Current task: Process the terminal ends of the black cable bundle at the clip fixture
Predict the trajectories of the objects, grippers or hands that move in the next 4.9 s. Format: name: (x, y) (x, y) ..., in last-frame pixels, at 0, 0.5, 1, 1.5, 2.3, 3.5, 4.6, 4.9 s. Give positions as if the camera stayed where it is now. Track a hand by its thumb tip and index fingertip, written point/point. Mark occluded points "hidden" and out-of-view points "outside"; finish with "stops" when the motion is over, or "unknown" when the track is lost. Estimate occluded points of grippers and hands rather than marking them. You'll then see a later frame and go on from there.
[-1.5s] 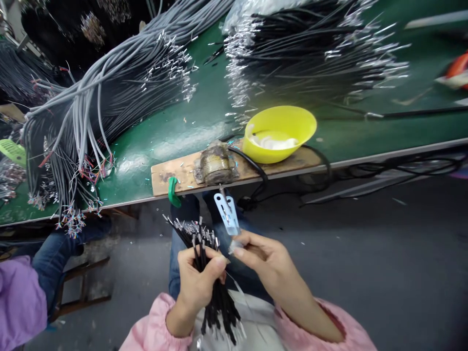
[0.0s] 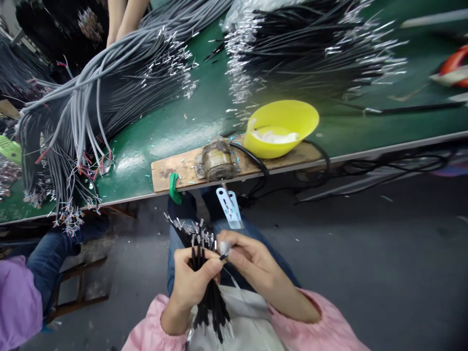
black cable bundle: (205, 274) (202, 271) (198, 254) (203, 249) (209, 279) (207, 286) (212, 268) (208, 266)
left hand: (221, 255)/(224, 269) (223, 253)/(225, 266) (221, 243)/(222, 248) (226, 237)/(228, 243) (230, 273)/(236, 279) (229, 272)/(224, 273) (223, 246)/(224, 260) (222, 241)/(223, 259)
right hand: (226, 250)/(222, 258) (231, 251)/(228, 251) (226, 186)/(223, 211) (233, 182)/(216, 201) (221, 248)/(231, 270) (226, 255)/(233, 270) (227, 234)/(222, 245) (221, 235)/(221, 241)

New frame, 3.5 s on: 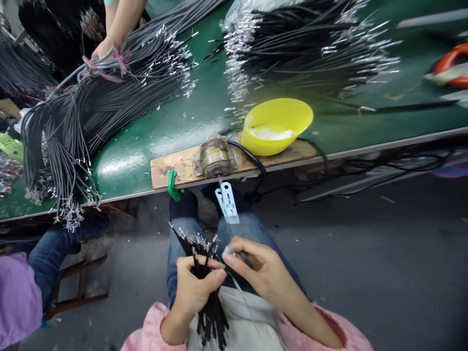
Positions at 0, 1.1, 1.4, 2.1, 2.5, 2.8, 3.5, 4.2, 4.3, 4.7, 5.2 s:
black cable bundle: (204, 281) (208, 263) (205, 260) (207, 259) (198, 254) (194, 253) (201, 263) stops
left hand: (225, 268)/(221, 269) (219, 240)/(220, 255) (218, 236)/(220, 254) (232, 248)/(225, 263) (230, 244)/(223, 250) (221, 242)/(214, 246) (224, 249)/(219, 258) (220, 247)/(214, 256) (218, 246)/(213, 254) (226, 247)/(216, 257) (225, 243)/(212, 259)
right hand: (222, 251)/(229, 265) (223, 230)/(218, 241) (218, 230)/(217, 237) (229, 232)/(221, 240) (227, 186)/(225, 205) (231, 200)/(218, 220) (230, 232)/(229, 242) (229, 235)/(231, 249) (229, 233)/(230, 245) (226, 232)/(231, 250) (222, 237)/(222, 247)

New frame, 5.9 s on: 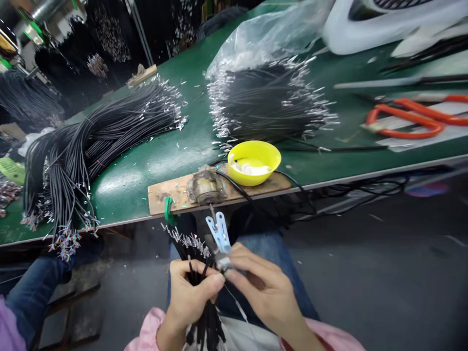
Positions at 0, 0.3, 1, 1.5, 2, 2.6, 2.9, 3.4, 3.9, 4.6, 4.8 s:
black cable bundle: (199, 287) (200, 284) (195, 272) (197, 276) (204, 291) (208, 297) (210, 300) (210, 300) (207, 299) (209, 296) (209, 295)
left hand: (222, 274)/(220, 281) (230, 282)/(221, 284) (222, 262)/(215, 266) (225, 265)/(220, 269) (218, 279)/(218, 293) (218, 284)/(217, 292) (220, 284)/(223, 304) (234, 285)/(231, 280) (228, 282)/(221, 297) (228, 278)/(221, 296) (225, 275)/(221, 299)
right hand: (224, 269)/(222, 272) (228, 257)/(228, 274) (215, 211)/(206, 225) (229, 213)/(211, 230) (231, 260)/(234, 278) (236, 270)/(232, 282) (237, 269)/(232, 284) (229, 262)/(224, 267) (215, 268)/(219, 283) (221, 265)/(236, 290) (223, 265)/(234, 292)

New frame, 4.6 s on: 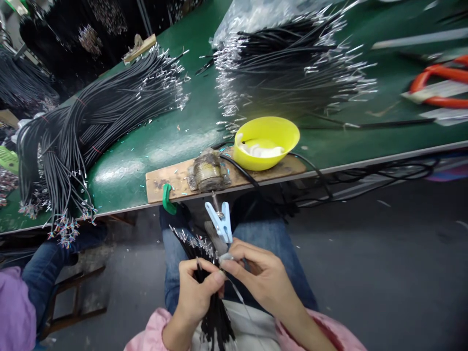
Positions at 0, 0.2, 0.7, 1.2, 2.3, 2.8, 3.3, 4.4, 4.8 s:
black cable bundle: (206, 284) (205, 283) (206, 287) (207, 288) (211, 291) (206, 288) (197, 280) (193, 265) (196, 282)
left hand: (226, 268)/(218, 284) (223, 264)/(218, 286) (214, 267)/(215, 288) (224, 272)/(217, 294) (229, 275)/(226, 291) (217, 269)/(228, 286) (233, 277)/(228, 281) (223, 254)/(219, 260) (210, 262)/(214, 268)
right hand: (219, 254)/(234, 277) (222, 254)/(232, 280) (223, 255)/(226, 284) (226, 264)/(222, 268) (227, 255)/(232, 273) (235, 257)/(229, 263) (239, 269)/(228, 270) (226, 207)/(213, 219) (230, 247)/(230, 259)

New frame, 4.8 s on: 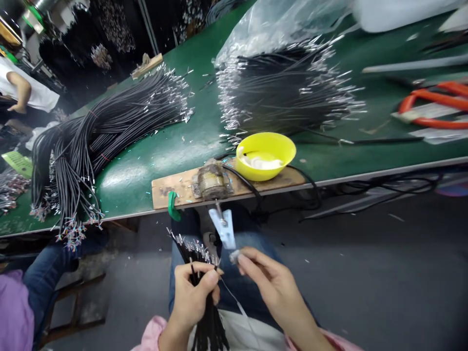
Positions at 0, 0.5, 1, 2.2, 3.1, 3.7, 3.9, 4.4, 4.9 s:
black cable bundle: (201, 289) (204, 307) (207, 308) (209, 305) (216, 305) (205, 291) (201, 289) (202, 299) (204, 300)
left hand: (214, 269)/(218, 275) (229, 287)/(233, 290) (226, 287)/(227, 276) (226, 283)/(222, 299) (241, 288)/(227, 307) (231, 280)/(230, 287) (226, 271)/(224, 297) (227, 286)/(226, 289) (228, 284)/(232, 289)
right hand: (234, 255)/(234, 267) (212, 279)/(210, 279) (208, 288)/(210, 294) (221, 268)/(232, 293) (229, 270)/(234, 290) (229, 267)/(224, 270) (222, 260)/(226, 271) (239, 272)/(242, 273) (238, 275)/(236, 267)

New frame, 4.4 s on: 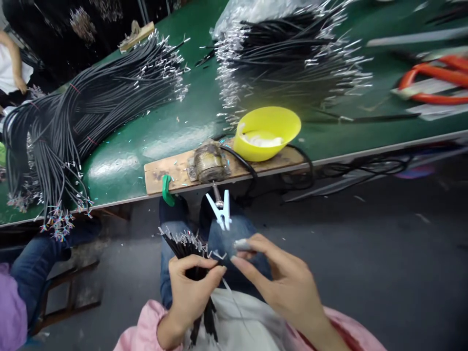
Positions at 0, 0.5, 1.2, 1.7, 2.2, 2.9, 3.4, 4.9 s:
black cable bundle: (195, 279) (198, 280) (202, 279) (207, 274) (200, 272) (194, 263) (185, 260) (193, 268)
left hand: (220, 265)/(219, 268) (221, 264)/(224, 268) (225, 265)/(226, 274) (230, 265)/(227, 277) (224, 257)/(224, 267) (217, 247)/(219, 261) (217, 252)/(216, 252) (217, 251)/(213, 260)
right hand: (233, 251)/(236, 252) (231, 255)/(230, 247) (229, 256)/(228, 251) (229, 256)/(232, 265) (237, 246)/(233, 251) (220, 246)/(219, 245) (226, 195)/(212, 213) (225, 242)/(224, 244)

